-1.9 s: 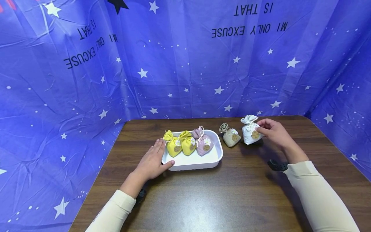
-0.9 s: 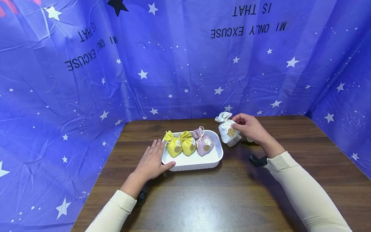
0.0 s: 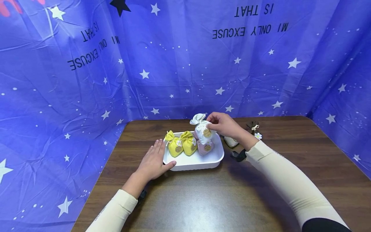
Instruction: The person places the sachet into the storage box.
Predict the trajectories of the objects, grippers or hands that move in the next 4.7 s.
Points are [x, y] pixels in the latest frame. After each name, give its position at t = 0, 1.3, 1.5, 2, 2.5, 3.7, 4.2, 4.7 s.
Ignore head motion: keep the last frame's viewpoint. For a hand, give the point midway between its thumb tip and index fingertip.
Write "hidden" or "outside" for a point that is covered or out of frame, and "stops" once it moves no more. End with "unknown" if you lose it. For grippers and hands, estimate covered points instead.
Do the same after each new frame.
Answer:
white sachet: [203, 131] [186, 143] [184, 145] [178, 151] [174, 153] stops
right hand: [207, 125] [187, 136] [185, 138] [180, 144] [177, 147] [193, 134] [221, 130] [244, 128]

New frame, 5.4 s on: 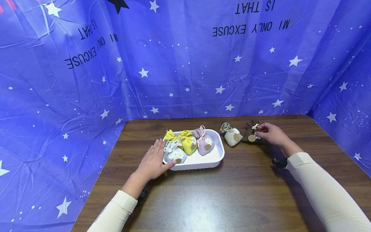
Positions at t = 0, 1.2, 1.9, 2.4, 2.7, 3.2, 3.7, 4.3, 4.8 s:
dark brown sachet: [251, 134] [251, 135] [252, 135] [252, 135] [251, 134] [245, 134] [235, 134] [218, 137] [202, 142]
right hand: [257, 132] [257, 134] [258, 136] [260, 136] [259, 134] [253, 133] [244, 132] [225, 134] [207, 138]

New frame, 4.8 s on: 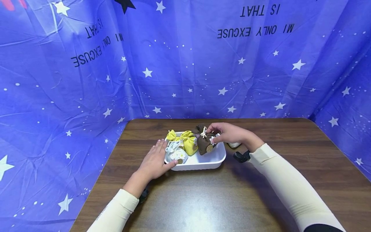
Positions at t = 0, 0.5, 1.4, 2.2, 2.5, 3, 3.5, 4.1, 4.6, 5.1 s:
dark brown sachet: [205, 143] [195, 148] [190, 153] [193, 154] stops
right hand: [209, 139] [200, 143] [196, 152] [204, 138] [217, 133] [235, 130] [239, 131] [235, 134] stops

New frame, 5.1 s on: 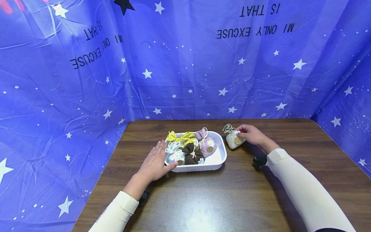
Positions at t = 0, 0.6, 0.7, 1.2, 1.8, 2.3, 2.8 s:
beige sachet: [234, 139] [232, 136] [231, 136] [222, 139] [212, 149] [210, 154] [212, 156]
right hand: [237, 134] [235, 131] [234, 131] [225, 133] [214, 143] [212, 149] [216, 150]

